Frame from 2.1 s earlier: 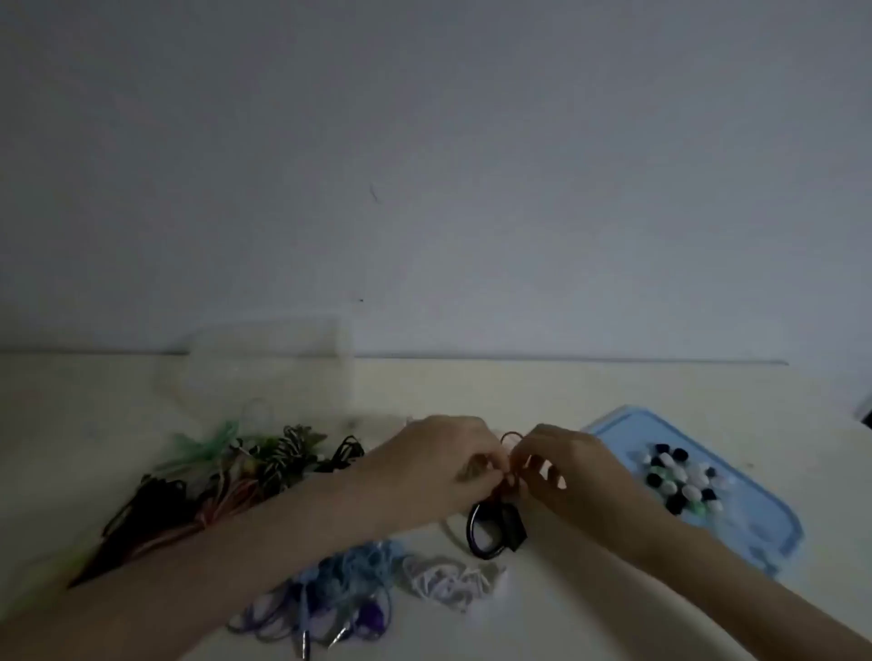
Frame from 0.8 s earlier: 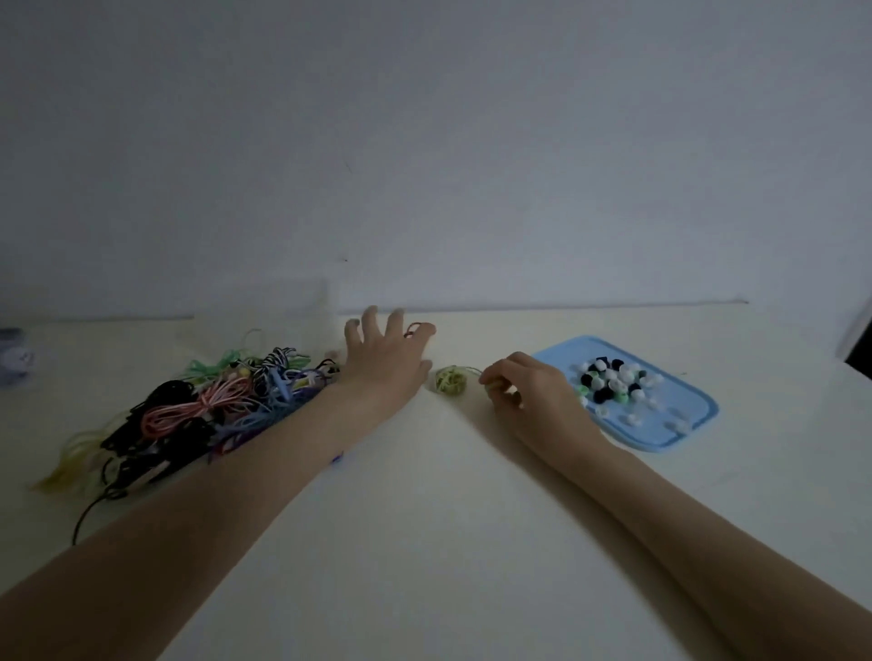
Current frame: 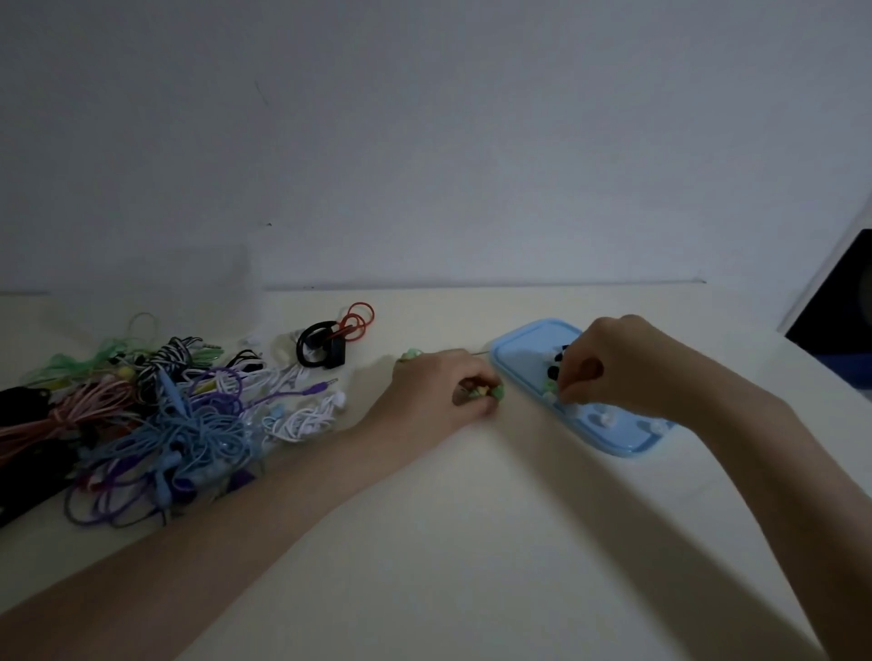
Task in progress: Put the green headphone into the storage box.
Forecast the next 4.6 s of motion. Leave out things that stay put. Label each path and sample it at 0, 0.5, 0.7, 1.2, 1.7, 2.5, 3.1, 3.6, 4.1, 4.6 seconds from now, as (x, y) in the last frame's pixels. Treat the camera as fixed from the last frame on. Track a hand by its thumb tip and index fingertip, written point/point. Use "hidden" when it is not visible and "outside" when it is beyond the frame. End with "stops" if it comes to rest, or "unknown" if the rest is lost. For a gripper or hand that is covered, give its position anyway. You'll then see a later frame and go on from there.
green wired earphones: (477, 390) (513, 383) (504, 374) (487, 364) (481, 343) (470, 372) (470, 370) (470, 371) (476, 375) (478, 374)
green silicone ear tip: hidden hidden hidden hidden hidden hidden (511, 336) (497, 347) (503, 350) (504, 347)
left hand: (497, 396)/(502, 383) (510, 384)/(521, 375) (510, 369)/(517, 359) (497, 361)/(496, 356) (501, 347)/(498, 338) (489, 348)/(488, 341) (489, 347)/(488, 337) (497, 354)/(493, 344) (501, 353)/(497, 344) (501, 352)/(499, 332)
right hand: (557, 389)/(553, 394) (623, 353)/(592, 328) (618, 349)/(577, 325) (556, 341)/(536, 327) (522, 321)/(518, 313) (535, 340)/(522, 334) (511, 336)/(507, 332) (506, 348)/(495, 342) (510, 349)/(495, 348) (514, 345)/(503, 348)

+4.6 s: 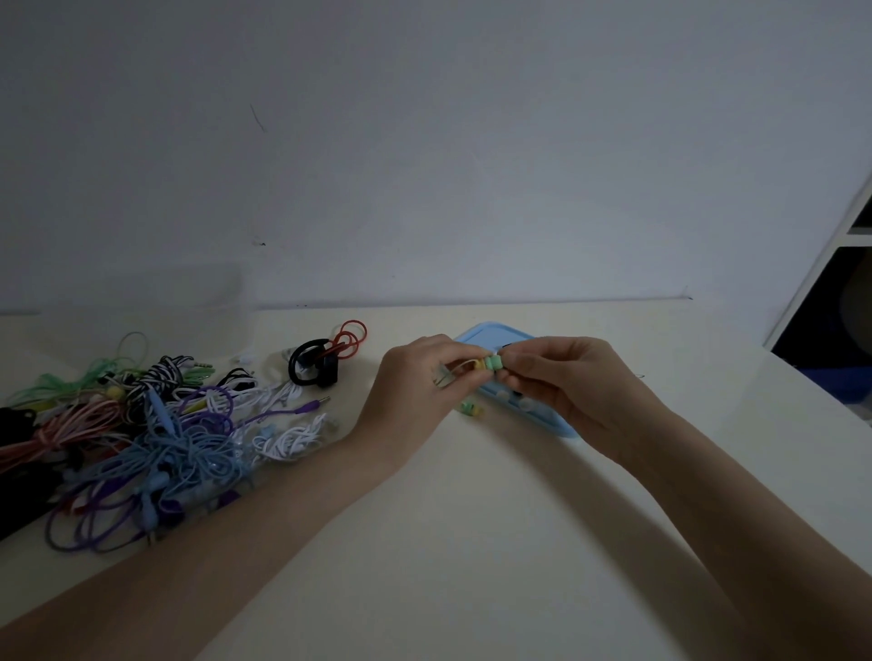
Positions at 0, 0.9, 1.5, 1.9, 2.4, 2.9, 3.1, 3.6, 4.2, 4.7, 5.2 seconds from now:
green wired earphones: (470, 390) (470, 391) (456, 392) (436, 398) (424, 387) (422, 393) (420, 401) (426, 405) (434, 400) stops
green silicone ear tip: (496, 363) (496, 363) (479, 368) (463, 375) hidden hidden hidden hidden hidden hidden hidden
green silicone ear tip: hidden hidden (538, 385) (532, 376) (460, 399) (472, 379) (474, 376) (472, 375) (477, 364) (480, 360) (484, 357)
left hand: (492, 367)/(490, 348) (491, 372)/(489, 363) (474, 373)/(476, 365) (465, 379)/(465, 370) (445, 406)/(458, 400) (459, 384)/(455, 375) (470, 387)/(459, 372) (469, 390)/(461, 372) (464, 371)/(470, 357) (472, 368)/(472, 356) (477, 360)/(478, 351)
right hand: (505, 361)/(494, 363) (507, 363)/(496, 362) (559, 353)/(548, 359) (541, 366)/(533, 364) (470, 399)/(457, 398) (479, 381)/(473, 378) (478, 377)/(473, 373) (478, 376)/(474, 374) (486, 365)/(473, 365) (490, 364)/(478, 356) (492, 361)/(480, 352)

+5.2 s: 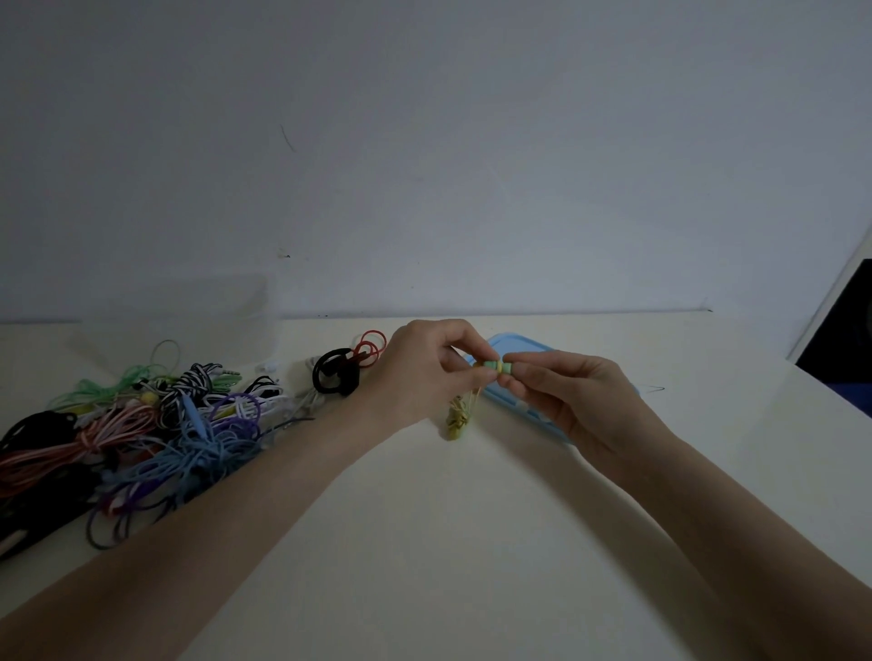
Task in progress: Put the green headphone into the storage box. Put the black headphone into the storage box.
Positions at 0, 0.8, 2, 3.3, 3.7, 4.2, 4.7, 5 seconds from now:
green wired earphones: (461, 412) (484, 439) (426, 357) hidden hidden hidden hidden hidden
black ear-hook headphones with red cord: (341, 368) (341, 368) (341, 368) (362, 352) (416, 342) (456, 391) (455, 388) (449, 392)
black silicone ear tip: hidden hidden hidden hidden hidden (522, 370) (514, 369) (457, 363)
left hand: (498, 371)/(499, 362) (495, 376)/(493, 367) (433, 294)/(444, 281) (334, 352)/(335, 350) (397, 323)/(394, 333) (457, 385)/(428, 358) (459, 384)/(454, 356) (444, 375)/(446, 364)
right hand: (513, 372)/(502, 363) (512, 370)/(504, 367) (418, 358)/(423, 338) (385, 329)/(387, 325) (436, 353)/(436, 359) (534, 369)/(528, 371) (516, 358)/(510, 364) (464, 364)/(458, 359)

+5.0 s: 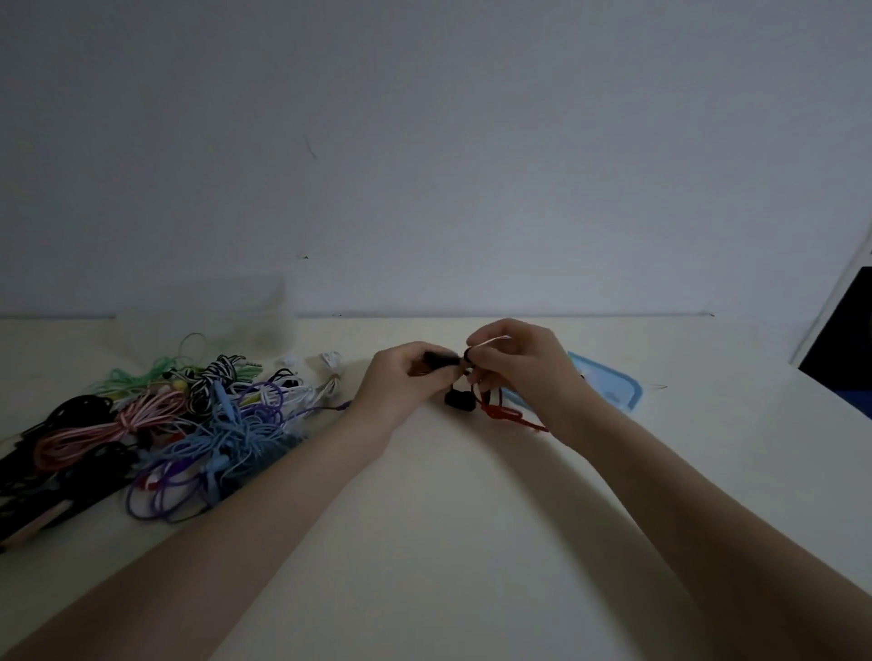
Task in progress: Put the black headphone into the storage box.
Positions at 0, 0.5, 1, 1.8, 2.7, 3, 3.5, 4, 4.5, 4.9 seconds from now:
black silicone ear tip: (469, 356) (457, 370) (459, 371) (465, 357) (459, 364) stops
left hand: (456, 368)/(458, 358) (444, 358)/(444, 351) (436, 370)/(432, 358) (444, 359)/(446, 350) (437, 370)/(448, 351) (438, 368)/(447, 351) (440, 369)/(447, 351) (439, 372)/(448, 352) (441, 372)/(451, 353) (443, 369)/(455, 348)
right hand: (475, 357)/(470, 352) (462, 371)/(456, 373) (463, 370)/(456, 375) (469, 366)/(464, 355) (466, 369)/(456, 358) (464, 372)/(454, 362) (464, 370)/(454, 362) (466, 375)/(453, 367) (463, 376)/(457, 366) (469, 369)/(458, 367)

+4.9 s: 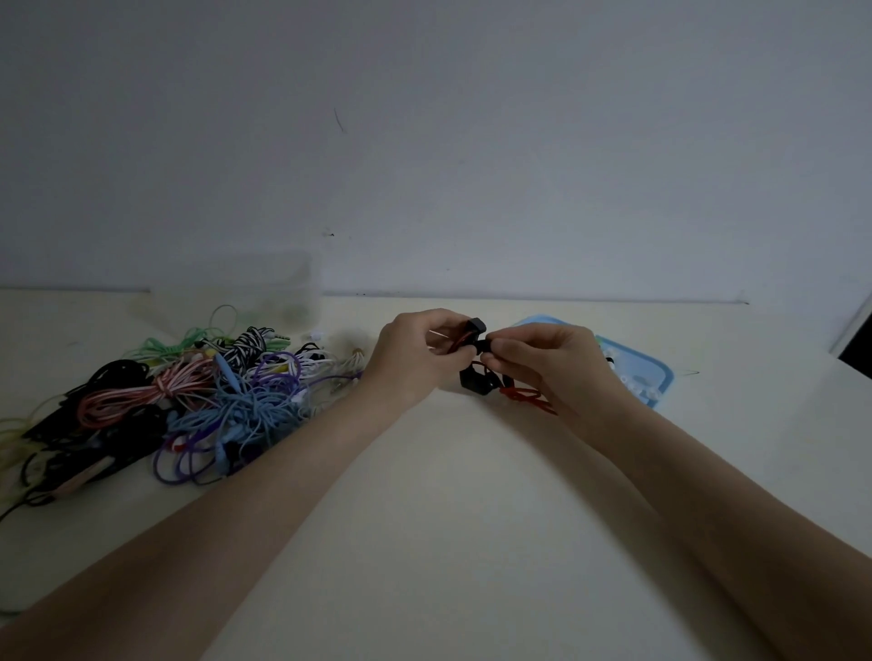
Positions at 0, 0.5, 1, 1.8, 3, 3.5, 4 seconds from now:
black ear-hook headphones with red cord: (480, 363) (474, 366) (476, 374) (480, 379) (462, 381) stops
black silicone ear tip: hidden hidden hidden (570, 356) (476, 372) (466, 382) (465, 387)
left hand: (470, 346)/(484, 324) (467, 354)/(476, 336) (490, 355)/(482, 349) (491, 362)/(479, 355) (464, 363)/(470, 355) stops
right hand: (497, 346)/(486, 344) (494, 357)/(476, 350) (492, 363)/(475, 354) (588, 360)/(581, 358) (485, 372)/(468, 370) (476, 380)/(456, 374) (477, 387)/(461, 390)

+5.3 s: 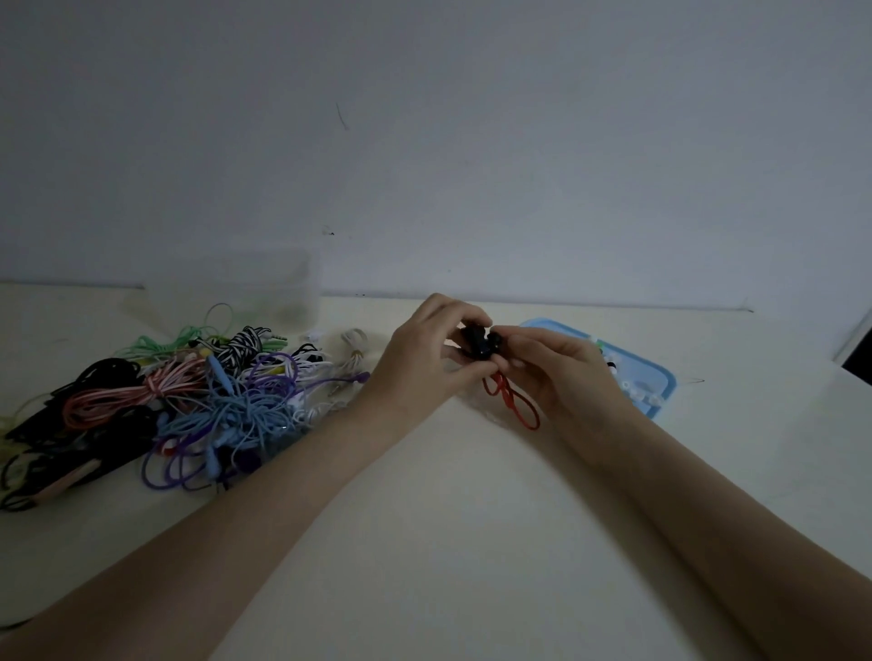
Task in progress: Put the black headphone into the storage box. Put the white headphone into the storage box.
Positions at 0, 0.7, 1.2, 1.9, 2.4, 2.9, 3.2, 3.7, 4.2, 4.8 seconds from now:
black ear-hook headphones with red cord: (481, 352) (477, 347) (473, 363) (469, 363) (462, 358) (349, 217) (251, 211) (257, 251) (190, 298) (190, 298)
white bundled earphones: (350, 349) (350, 349) (350, 349) (350, 349) (350, 349) (350, 349) (350, 349) (350, 349) (412, 266) (498, 384)
black silicone ear tip: (493, 339) (488, 340) (484, 352) (478, 355) hidden hidden hidden hidden hidden hidden
left hand: (496, 361)/(491, 324) (486, 353)/(475, 318) (484, 373)/(490, 326) (484, 369)/(485, 321) (476, 362)/(471, 338) (373, 202)/(360, 192) (263, 207)/(255, 187) (255, 245)/(255, 222) (411, 249)/(406, 234) (482, 371)/(508, 361)
right hand: (506, 342)/(485, 331) (500, 354)/(480, 337) (512, 363)/(480, 346) (513, 358)/(489, 344) (464, 390)/(461, 339) (388, 211)/(376, 201) (287, 200)/(284, 191) (330, 321)/(358, 327) (409, 225)/(434, 217) (497, 333)/(505, 329)

